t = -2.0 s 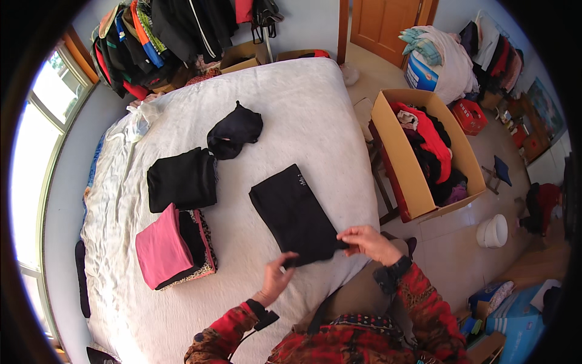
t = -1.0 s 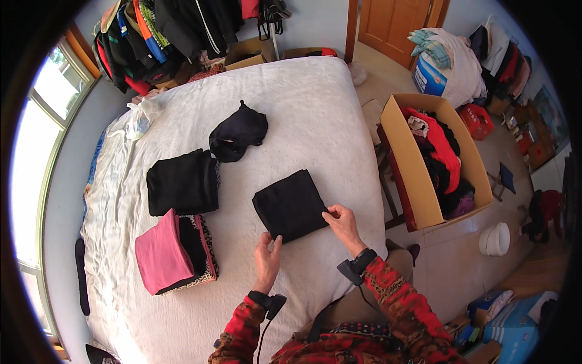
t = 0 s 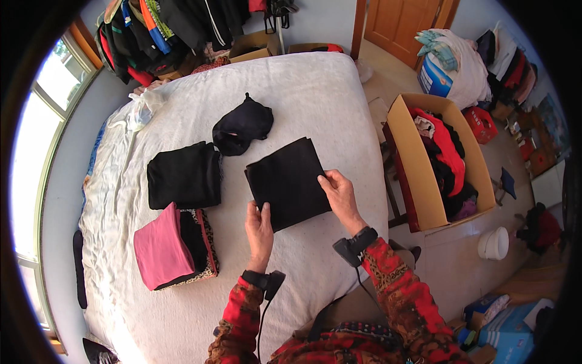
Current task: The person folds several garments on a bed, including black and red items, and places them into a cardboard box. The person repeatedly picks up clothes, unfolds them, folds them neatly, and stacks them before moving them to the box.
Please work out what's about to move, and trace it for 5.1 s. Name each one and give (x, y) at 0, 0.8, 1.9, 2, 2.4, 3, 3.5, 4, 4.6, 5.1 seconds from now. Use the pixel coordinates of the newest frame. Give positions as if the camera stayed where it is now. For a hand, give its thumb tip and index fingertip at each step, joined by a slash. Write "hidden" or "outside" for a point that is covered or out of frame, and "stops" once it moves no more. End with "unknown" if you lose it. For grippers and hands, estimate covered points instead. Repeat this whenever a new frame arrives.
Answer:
black folded pants: (287, 183) (294, 210) (266, 187) (232, 171) (178, 176) (183, 171) stops
red T-shirt: (448, 150) (448, 150) (448, 150) (448, 150) (448, 150) (448, 150) (448, 150) (448, 150) (457, 125) (440, 159)
left hand: (269, 207)/(267, 210) (271, 231)/(267, 229) (245, 178)/(246, 178) (208, 163)/(209, 163) (151, 178)/(140, 176) (188, 174)/(171, 155) (356, 167)/(357, 157) (436, 167)/(448, 157) (440, 90)/(442, 95) (406, 70)/(424, 86)
right hand: (319, 179)/(323, 183) (326, 206)/(331, 201) (300, 197)/(300, 194) (270, 186)/(269, 178) (286, 210)/(286, 205) (387, 244)/(383, 243) (378, 257)/(384, 254) (374, 257)/(377, 254) (376, 255)/(378, 257) (396, 234)/(400, 228)

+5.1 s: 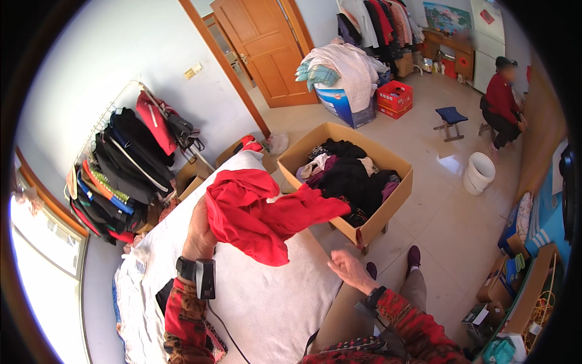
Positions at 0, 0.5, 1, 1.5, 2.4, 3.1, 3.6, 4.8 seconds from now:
red T-shirt: (259, 217) (253, 284) (290, 288) (304, 304) (271, 269) (259, 267) (256, 268) (272, 296)
left hand: (213, 184)/(231, 180) (204, 251)/(215, 248) (238, 290)/(247, 292) (273, 315)/(273, 315) (259, 303)/(245, 302) (219, 308)/(214, 307) (296, 276)/(307, 273) (270, 352)/(260, 346)
right hand: (328, 264)/(333, 257) (298, 249)/(293, 249) (323, 255)/(322, 259) (348, 295)/(353, 293) (323, 300)/(320, 283) (327, 265)/(333, 265) (306, 258)/(307, 261) (328, 298)/(327, 293)

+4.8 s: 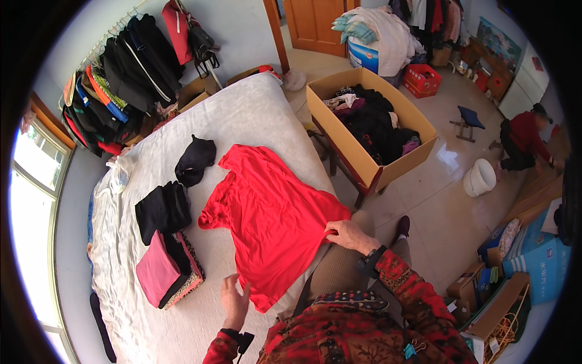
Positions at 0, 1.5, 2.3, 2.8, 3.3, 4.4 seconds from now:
red T-shirt: (270, 221) (222, 152) (246, 145) (211, 113) (269, 209) (279, 221)
left hand: (252, 287)/(241, 279) (127, 170)/(131, 166) (126, 116)/(127, 109) (102, 149)/(103, 144) (236, 290)/(233, 285) (240, 251)/(236, 247)
right hand: (328, 236)/(328, 231) (364, 91)/(361, 81) (353, 29)/(352, 26) (365, 53)/(356, 46) (377, 218)/(372, 216) (370, 249)/(376, 249)

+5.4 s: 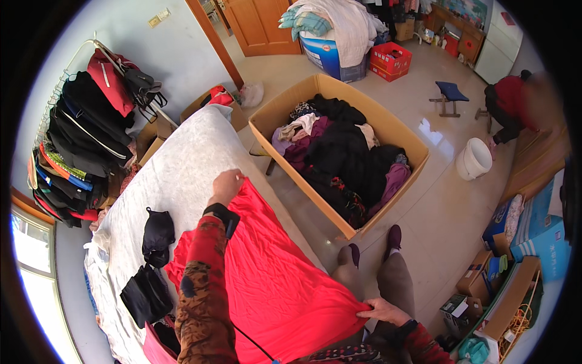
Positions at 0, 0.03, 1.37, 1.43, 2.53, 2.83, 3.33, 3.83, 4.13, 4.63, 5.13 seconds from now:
red T-shirt: (271, 280) (271, 281) (266, 294) (258, 297) (255, 293) (257, 292) (253, 293) (255, 292) (258, 296) (248, 288) (247, 291)
left hand: (241, 180)/(239, 179) (241, 177)/(241, 176) (229, 181)/(228, 176) (217, 189)/(217, 183) (229, 246)/(222, 243) (234, 241)/(227, 237) (228, 264)/(221, 263) (212, 241)/(207, 239) (228, 204)/(220, 206) (209, 185)/(209, 190) (218, 246)/(208, 236)
right hand: (357, 315)/(357, 309) (357, 315)/(357, 309) (357, 324)/(358, 314) (344, 336)/(342, 326) (310, 316)/(309, 316) (314, 310)/(311, 310) (312, 309)/(310, 309) (313, 310)/(310, 310) (310, 324)/(315, 316) (320, 329)/(324, 325) (324, 330)/(319, 319)

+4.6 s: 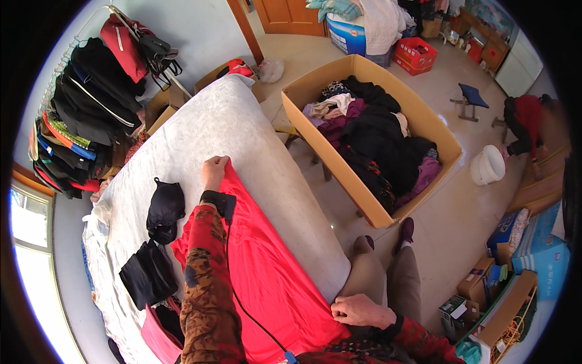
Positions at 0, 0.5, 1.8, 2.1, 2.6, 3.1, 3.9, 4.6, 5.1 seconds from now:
red T-shirt: (264, 271) (262, 275) (266, 275) (270, 268) (271, 289) (271, 276) (256, 246) (272, 279) (248, 243)
left hand: (227, 157)/(225, 163) (233, 224)/(222, 212) (239, 275)/(219, 266) (260, 337)/(242, 332) (294, 351)/(285, 340) (293, 345)/(293, 333) (245, 289)/(236, 284) (263, 324)/(273, 326) (230, 271)/(226, 265)
right hand: (336, 318)/(340, 315) (341, 320)/(337, 308) (340, 305)/(339, 298) (341, 302)/(338, 297) (343, 299)/(341, 295) (352, 316)/(335, 313) (311, 263)/(318, 246) (327, 303)/(327, 302) (284, 235)/(289, 226)

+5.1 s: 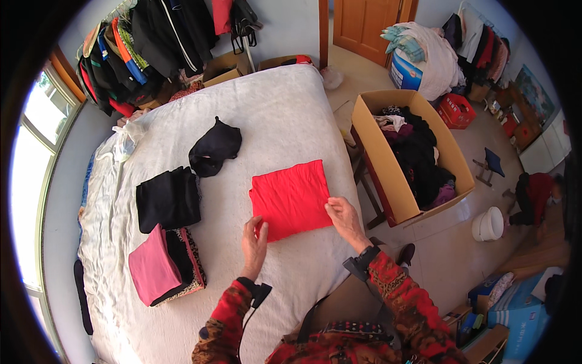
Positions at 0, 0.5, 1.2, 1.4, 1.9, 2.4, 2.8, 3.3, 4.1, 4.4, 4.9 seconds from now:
red T-shirt: (291, 200) (291, 201) (288, 201) (286, 204) (289, 208) (133, 247) (160, 263) stops
left hand: (262, 221)/(257, 216) (265, 210)/(256, 213) (283, 204)/(274, 190) (262, 210)/(246, 199) (261, 210)/(264, 211) (115, 260)/(112, 252) (140, 277)/(129, 273) (167, 273)/(159, 260) (150, 260)/(143, 252) (142, 246)/(135, 239) (257, 168)/(257, 159)
right hand: (325, 203)/(329, 199) (319, 203)/(327, 199) (301, 206)/(302, 189) (308, 201)/(316, 182) (314, 204)/(312, 203) (169, 241)/(167, 227) (199, 261)/(192, 249) (166, 281)/(160, 255) (197, 276)/(194, 255) (301, 248)/(303, 239) (393, 277)/(399, 274)

